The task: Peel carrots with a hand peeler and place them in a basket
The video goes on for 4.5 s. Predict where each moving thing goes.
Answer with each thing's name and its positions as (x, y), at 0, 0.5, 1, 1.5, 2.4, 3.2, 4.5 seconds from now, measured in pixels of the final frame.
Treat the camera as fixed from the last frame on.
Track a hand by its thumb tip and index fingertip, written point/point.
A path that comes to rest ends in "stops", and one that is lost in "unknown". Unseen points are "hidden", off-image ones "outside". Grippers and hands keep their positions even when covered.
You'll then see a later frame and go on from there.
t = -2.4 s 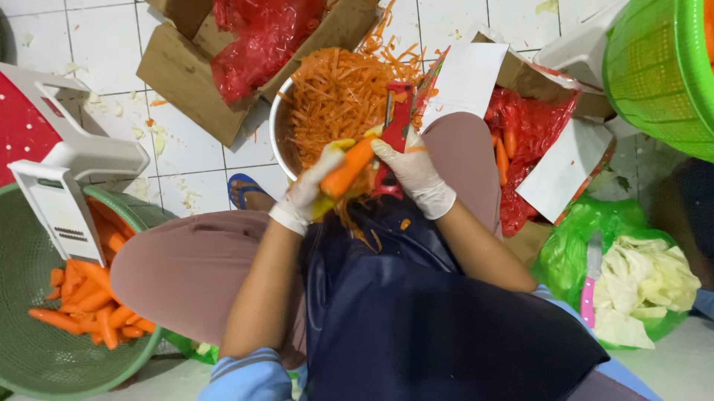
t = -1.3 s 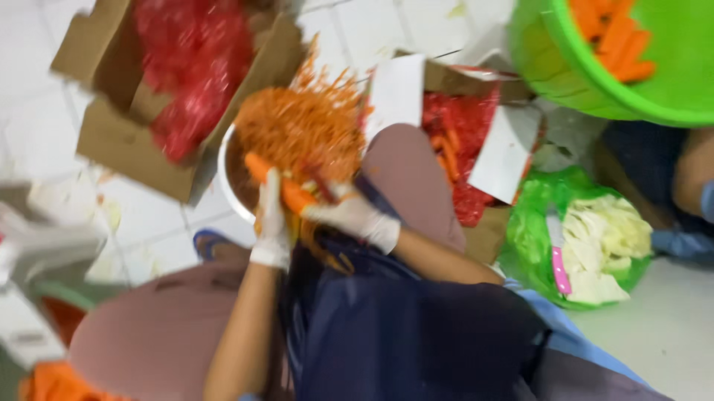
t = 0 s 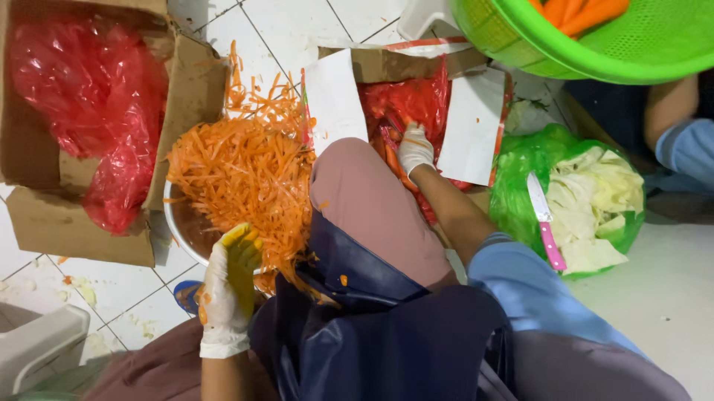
red hand peeler: (396, 121) (394, 116) (442, 134) (265, 270) (210, 289) (205, 241) (217, 319)
thick carrot: hidden hidden (389, 139) (228, 240) (208, 276) (220, 277) (217, 256)
left hand: (226, 247)/(245, 231) (225, 244)/(246, 226) (278, 233)/(280, 214) (173, 227)/(192, 222) (156, 270)/(181, 252) (183, 256)/(208, 246) (182, 244)/(207, 237)
right hand: (392, 153)/(415, 124) (411, 128)/(414, 132) (422, 166)/(425, 157) (286, 292)/(285, 274) (221, 308)/(211, 294) (228, 251)/(217, 234) (241, 329)/(244, 318)

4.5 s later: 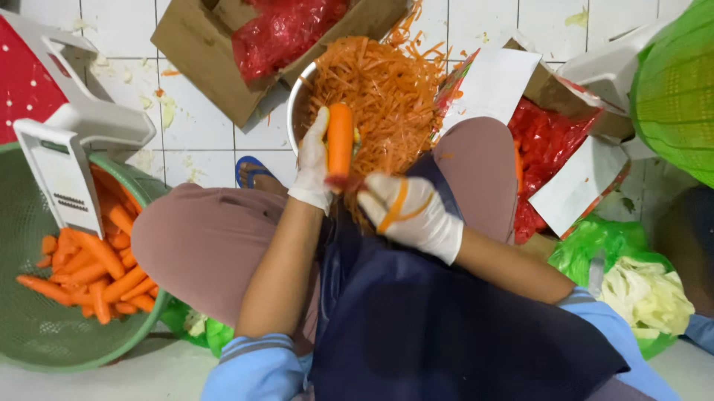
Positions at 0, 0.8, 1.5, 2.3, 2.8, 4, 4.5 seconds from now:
red hand peeler: (346, 184) (346, 177) (363, 134) (396, 91) (388, 91) (406, 84) (380, 126)
thick carrot: (339, 145) (341, 144) (347, 161) (350, 153) (349, 158) stops
left hand: (326, 115)/(340, 125) (330, 116)/(352, 123) (346, 118)/(360, 114) (345, 123)/(359, 109) (351, 125)/(364, 129) (349, 128)/(368, 122) (351, 133)/(375, 141)
right hand: (358, 204)/(367, 197) (359, 191)/(368, 189) (375, 169)/(387, 173) (403, 119)/(412, 121) (400, 122)/(413, 122) (427, 109)/(437, 105) (386, 157)/(397, 153)

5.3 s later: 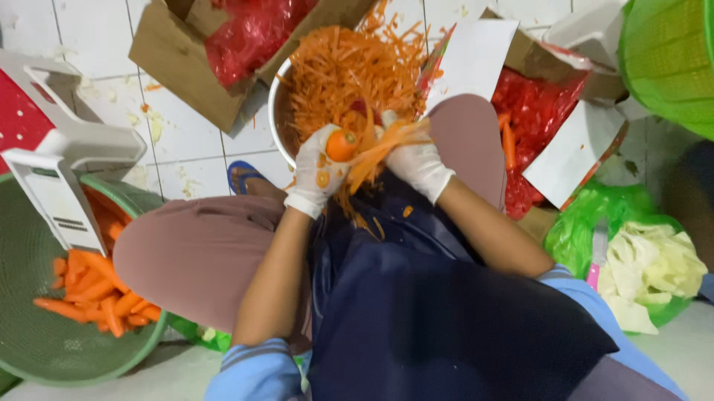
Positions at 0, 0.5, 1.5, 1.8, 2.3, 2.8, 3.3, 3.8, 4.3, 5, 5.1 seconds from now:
red hand peeler: (364, 110) (341, 143) (351, 114) (345, 144) (360, 107) (342, 138) (364, 102) (354, 115) (387, 144) (383, 116) (390, 116)
thick carrot: (340, 146) (328, 150) (341, 152) (329, 146) (330, 145) (337, 140) (330, 140) (332, 170) (326, 140) (350, 154) (350, 152)
left hand: (362, 155)/(352, 143) (330, 157)/(329, 150) (339, 168)/(334, 152) (328, 155)/(327, 144) (327, 172)/(326, 144) (363, 156)/(346, 138) (353, 165)/(342, 144) (345, 187)/(351, 158) (314, 149)/(310, 122) (356, 182)/(345, 167) (349, 176)/(338, 165)
right hand: (360, 140)/(378, 117) (348, 169)/(362, 164) (358, 142)/(370, 125) (355, 167)/(364, 152) (366, 137)/(379, 124) (353, 162)/(360, 152) (370, 130)/(383, 124) (360, 143)/(373, 126) (359, 154)/(365, 152) (387, 139)/(397, 133) (393, 138)/(404, 126)

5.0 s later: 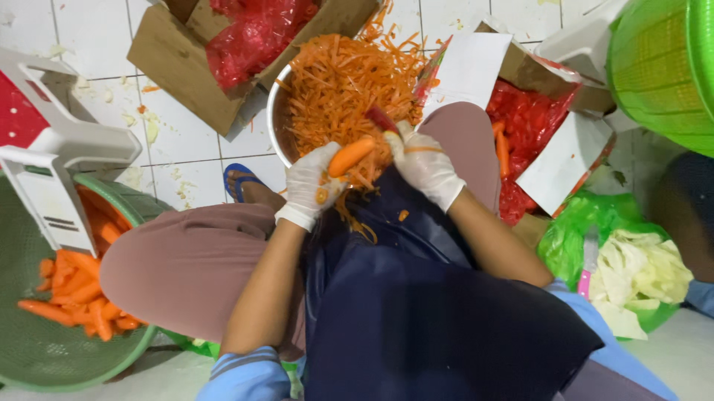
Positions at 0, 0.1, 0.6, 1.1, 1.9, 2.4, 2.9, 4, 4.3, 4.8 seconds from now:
red hand peeler: (383, 120) (390, 120) (397, 147) (706, 121) (499, 135) (538, 126) (414, 154) (337, 198) (361, 95) (360, 100)
thick carrot: (349, 157) (350, 155) (379, 147) (685, 83) hidden hidden hidden hidden hidden hidden
tapered carrot: hidden hidden hidden hidden (507, 134) (522, 127) (375, 153) (328, 149) (336, 161) (336, 161)
left hand: (354, 185)/(343, 169) (348, 178)/(337, 167) (368, 145)/(363, 155) (424, 168)/(415, 119) (396, 157)/(390, 128) (398, 148)/(395, 129) (374, 118)/(386, 124) (312, 118)/(327, 116) (327, 119)/(345, 123) (332, 125)/(347, 124)
right hand: (386, 142)/(395, 137) (392, 141)/(403, 130) (362, 153)/(373, 142) outside (486, 154)/(511, 152) (504, 157)/(517, 139) (397, 181)/(418, 141) (345, 213)/(356, 205) (367, 125)/(375, 106) (366, 125)/(380, 126)

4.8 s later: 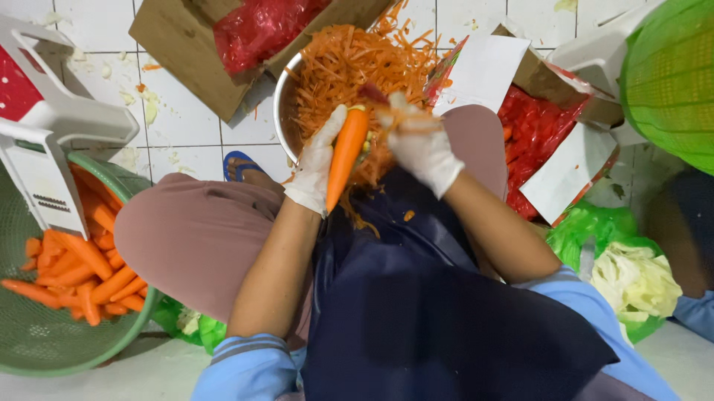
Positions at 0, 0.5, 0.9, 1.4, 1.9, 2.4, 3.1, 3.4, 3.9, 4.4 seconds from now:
red hand peeler: (375, 95) (366, 120) (344, 185) (354, 166) (380, 106) (393, 87) (391, 89) (346, 176) (345, 179) (378, 120)
tapered carrot: (346, 156) (345, 154) (344, 143) (340, 142) (337, 147) (349, 155) (344, 153) (347, 148) stops
left hand: (345, 119)/(359, 119) (341, 121)/(357, 120) (331, 112)/(352, 112) (330, 111)/(349, 114) (332, 116)/(349, 120) (347, 121)/(363, 118) (343, 123)/(357, 112) (339, 120)/(357, 121) (344, 117)/(365, 132) (350, 117)/(365, 115)
right hand: (378, 121)/(393, 123) (372, 147)/(382, 147) (359, 210)/(361, 197) (358, 187)/(361, 183) (383, 146)/(392, 139) (396, 112)/(412, 111) (397, 119)/(391, 115) (371, 160)/(375, 156) (350, 209)/(361, 205) (389, 138)/(400, 135)

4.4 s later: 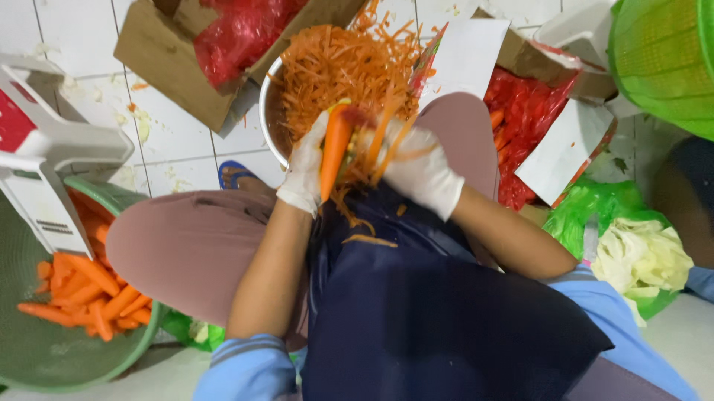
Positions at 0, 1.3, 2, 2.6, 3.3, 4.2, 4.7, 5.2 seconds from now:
red hand peeler: (358, 118) (397, 77) (363, 134) (360, 133) (371, 117) (378, 136) (361, 136) (383, 138)
tapered carrot: (334, 151) (340, 150) (344, 149) (337, 146) (342, 154) (353, 152) (348, 146) (358, 157)
left hand: (329, 117)/(345, 114) (333, 122)/(364, 135) (357, 161)/(354, 149) (337, 159)/(333, 147) (341, 163)/(341, 158) (367, 178)/(350, 147) (367, 173)/(355, 128) (362, 160)/(346, 146)
right hand: (371, 135)/(382, 131) (398, 108)/(416, 88) (363, 158)/(379, 133) (362, 156)/(377, 138) (373, 139)/(384, 129) (360, 140)/(367, 130) (370, 158)/(378, 144) (349, 170)/(363, 144)

